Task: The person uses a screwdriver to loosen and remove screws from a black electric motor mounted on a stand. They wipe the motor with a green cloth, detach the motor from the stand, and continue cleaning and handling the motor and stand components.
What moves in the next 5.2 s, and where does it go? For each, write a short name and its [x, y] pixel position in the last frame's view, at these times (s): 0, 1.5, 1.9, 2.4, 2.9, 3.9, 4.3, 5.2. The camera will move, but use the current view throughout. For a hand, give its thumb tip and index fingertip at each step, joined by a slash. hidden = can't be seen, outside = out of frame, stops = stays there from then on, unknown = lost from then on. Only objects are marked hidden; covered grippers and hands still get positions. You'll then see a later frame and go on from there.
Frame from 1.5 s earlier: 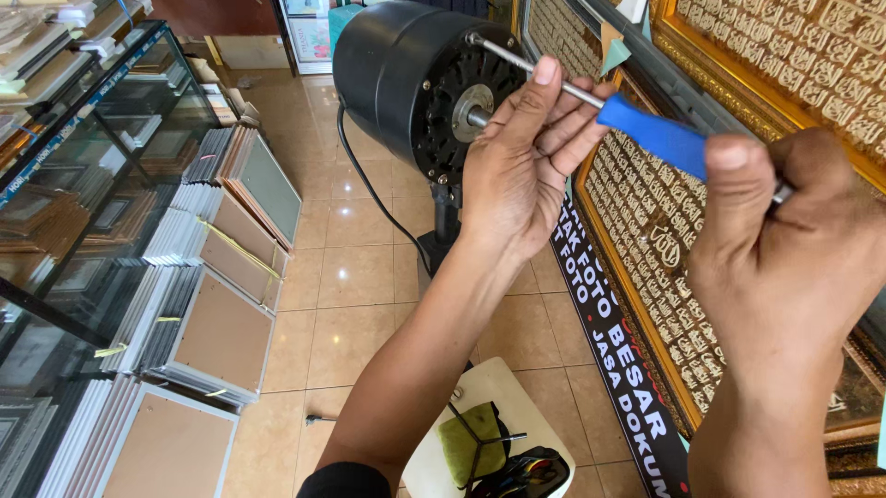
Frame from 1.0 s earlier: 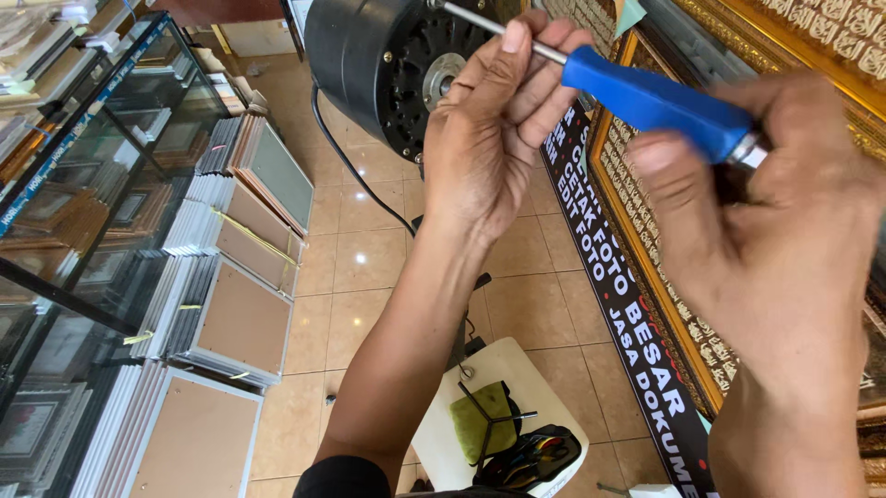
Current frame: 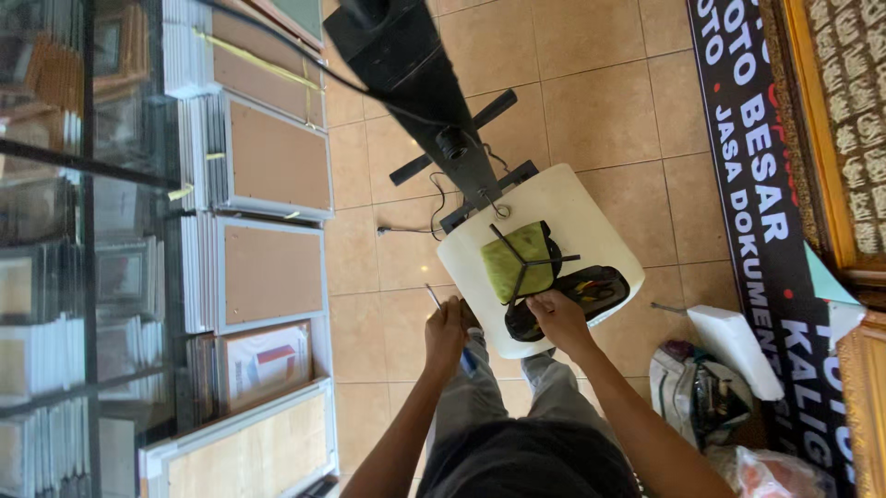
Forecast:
blue-handled screwdriver: [451, 332] [407, 331] [154, 247] [115, 101] [91, 102] [118, 97] [127, 95] [26, 97]
green cloth: [519, 263] [473, 294] [356, 48] outside outside outside [256, 160] outside
left hand: [454, 299]/[470, 317] [430, 317]/[439, 292] [198, 216]/[133, 177] [185, 86]/[117, 33] [166, 86]/[94, 41] [227, 108]/[159, 48] [183, 92]/[116, 54] outside
right hand: [527, 299]/[533, 296] [470, 300]/[458, 277] [240, 153]/[238, 80] outside [210, 34]/outside [27, 189]/outside outside outside

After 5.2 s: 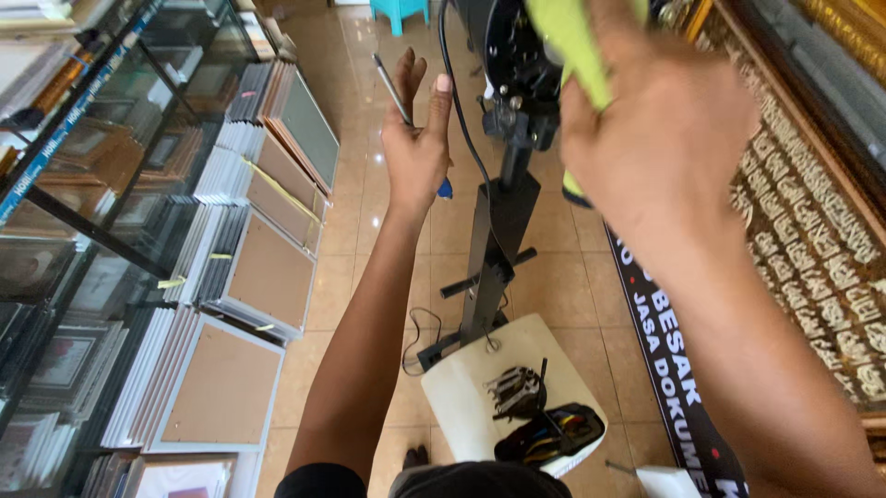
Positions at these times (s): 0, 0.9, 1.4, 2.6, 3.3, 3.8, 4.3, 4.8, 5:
blue-handled screwdriver: [407, 119] [330, 147] [317, 161] [498, 274] [519, 285] [441, 238] [410, 212] [422, 198] [422, 197]
green cloth: [574, 48] [619, 147] [620, 168] [505, 262] [421, 282] [395, 360] [375, 312] [384, 287] [384, 284]
black electric motor: [515, 48] [468, 42] [477, 87] [509, 67] stops
left hand: [443, 85]/[406, 52] [388, 9]/outside [389, 42]/[368, 47] [523, 284]/[485, 250] [387, 245]/[375, 246] [400, 307]/[389, 279] [358, 261]/[344, 233] [371, 238]/[361, 213] [371, 237]/[360, 210]
right hand: [582, 89]/[586, 28] [614, 94]/[588, 50] [636, 133]/[620, 132] [501, 301]/[494, 282] [516, 289]/[504, 285] [464, 228]/[451, 226] [528, 180]/[547, 145] [556, 134]/[538, 119] [552, 139]/[538, 122]

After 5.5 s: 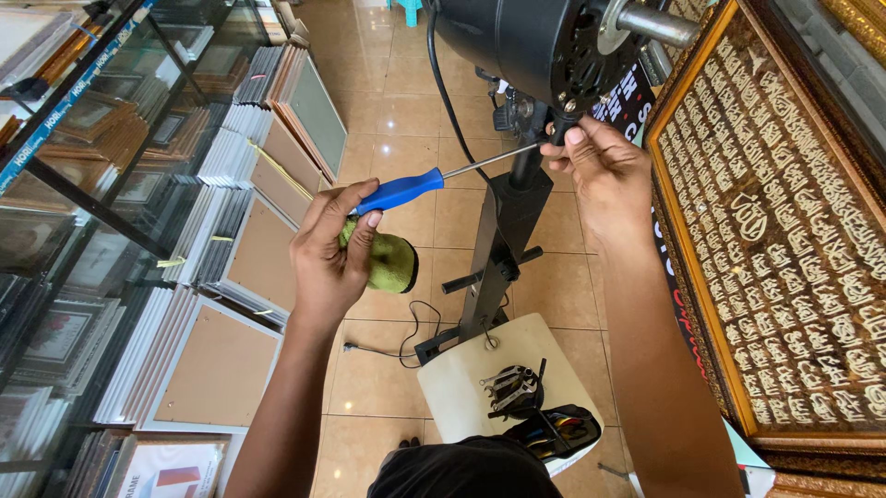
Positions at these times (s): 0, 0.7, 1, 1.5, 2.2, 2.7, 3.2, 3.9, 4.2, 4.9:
blue-handled screwdriver: [433, 178] [439, 175] [435, 174] [441, 166] [444, 176] [450, 176] [453, 175] [475, 185] [548, 163] [521, 136]
green cloth: [388, 260] [394, 256] [392, 256] [392, 237] [391, 271] [399, 264] [399, 276] [401, 274] [420, 177] [522, 118]
left hand: [378, 213]/[369, 185] [380, 209]/[371, 181] [377, 208]/[369, 181] [395, 191]/[380, 164] [395, 181]/[393, 190] [400, 194]/[389, 181] [402, 198]/[391, 180] [439, 248]/[440, 183] [436, 85]/[449, 79] [584, 116]/[590, 108]
right hand: [573, 132]/[562, 116] [576, 133]/[564, 118] [577, 133]/[566, 117] [565, 140]/[557, 133] [579, 141]/[566, 136] [578, 146]/[568, 133] [576, 151]/[585, 125] [481, 206]/[455, 196] [557, 176]/[520, 166] [519, 145]/[499, 143]

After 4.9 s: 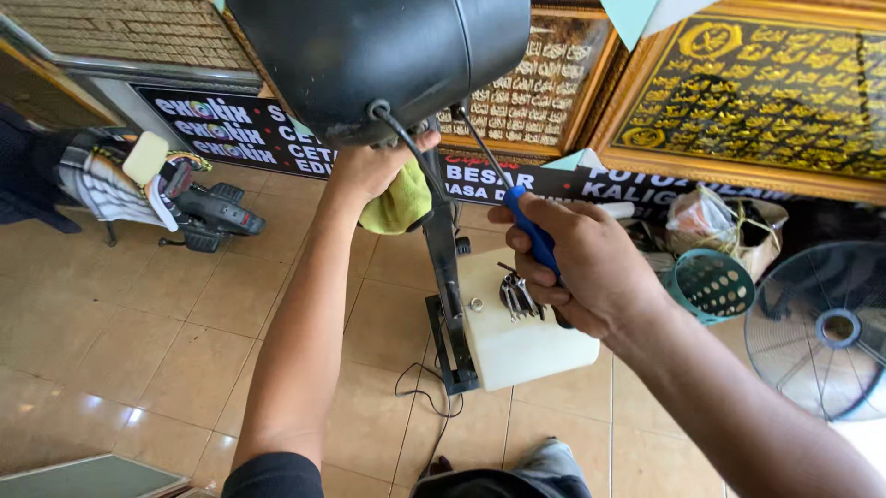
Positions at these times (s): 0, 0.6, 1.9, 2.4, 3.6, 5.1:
blue-handled screwdriver: [515, 196] [465, 207] [518, 191] [505, 176] [460, 246] [577, 252]
green cloth: [397, 201] [371, 184] [418, 169] [434, 157] [487, 388] [682, 319]
left hand: [438, 144]/[419, 137] [422, 134]/[425, 109] [453, 113]/[463, 104] [470, 103]/[474, 99] [474, 333]/[446, 300] [633, 316]/[599, 332]
right hand: [531, 200]/[503, 221] [478, 206]/[447, 220] [500, 196]/[538, 228] [502, 197]/[533, 208] [461, 223]/[444, 241] [551, 186]/[534, 203]

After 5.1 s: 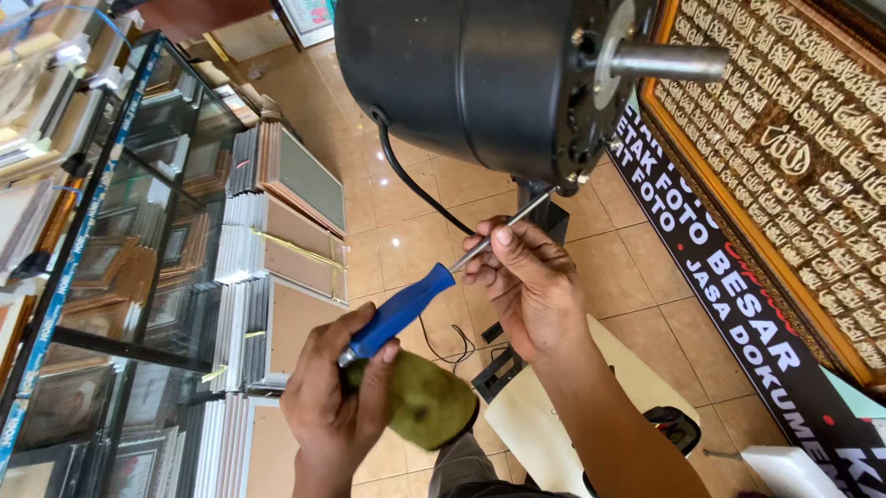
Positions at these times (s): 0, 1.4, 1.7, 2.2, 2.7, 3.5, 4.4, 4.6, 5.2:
blue-handled screwdriver: [442, 277] [422, 289] [421, 285] [417, 279] [425, 280] [379, 314] [509, 368] [540, 363] [562, 342]
green cloth: [422, 397] [424, 413] [416, 395] [410, 408] [425, 420] [408, 422] [479, 481] [473, 441] [504, 416]
small metal screw: [523, 179] [523, 179] [523, 179] [523, 179] [525, 194] [526, 193] [527, 251] [528, 268] [532, 307]
left hand: [394, 342]/[362, 316] [385, 348]/[337, 326] [368, 324]/[361, 322] [366, 319]/[352, 319] [382, 336]/[353, 313] [297, 359]/[315, 358] [493, 481]/[461, 417] [470, 355]/[461, 329] [530, 324]/[535, 306]
right hand: [505, 230]/[485, 228] [494, 217]/[470, 218] [495, 219]/[475, 223] [507, 222]/[480, 215] [542, 201]/[513, 196] [543, 193]/[532, 194] [548, 248]/[530, 263] [550, 267]/[531, 287] [547, 305]/[540, 323]

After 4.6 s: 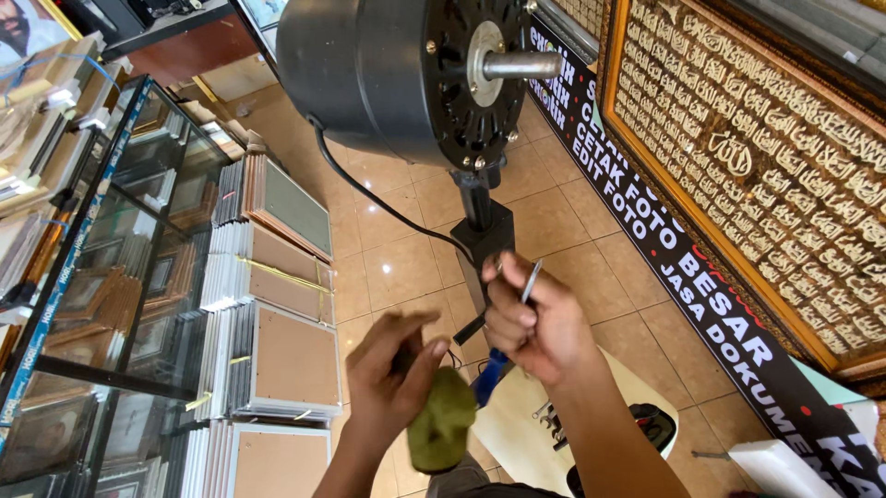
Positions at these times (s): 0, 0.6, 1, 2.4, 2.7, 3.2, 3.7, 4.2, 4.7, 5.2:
blue-handled screwdriver: [504, 346] [526, 327] [542, 341] [538, 192] [542, 106] [504, 147] [581, 291] [625, 375] [655, 430] outside
green cloth: [440, 419] [467, 393] [448, 366] [388, 177] [386, 173] [313, 161] [337, 282] [399, 346] [468, 448] outside
black electric motor: [404, 76] [404, 76] [404, 76] [415, 43] [408, 31] [321, 15] [375, 125] [497, 216] [566, 349] [633, 437]
small metal screw: [497, 260] [498, 296] hidden hidden hidden hidden hidden hidden hidden hidden
left hand: [441, 340]/[432, 315] [493, 308]/[497, 291] [435, 266]/[435, 254] [378, 71]/[399, 71] [375, 52]/[394, 44] [309, 23]/[339, 25] [357, 151]/[356, 132] [404, 202]/[429, 193] [489, 360]/[501, 362] [570, 468]/[576, 477]
right hand: [514, 256]/[496, 275] [512, 292]/[506, 310] [571, 252]/[504, 278] [473, 167]/outside [451, 134]/outside [420, 79]/outside [506, 243]/[568, 83] [582, 384]/[647, 225] [597, 450]/[656, 344] [684, 473]/[684, 436]

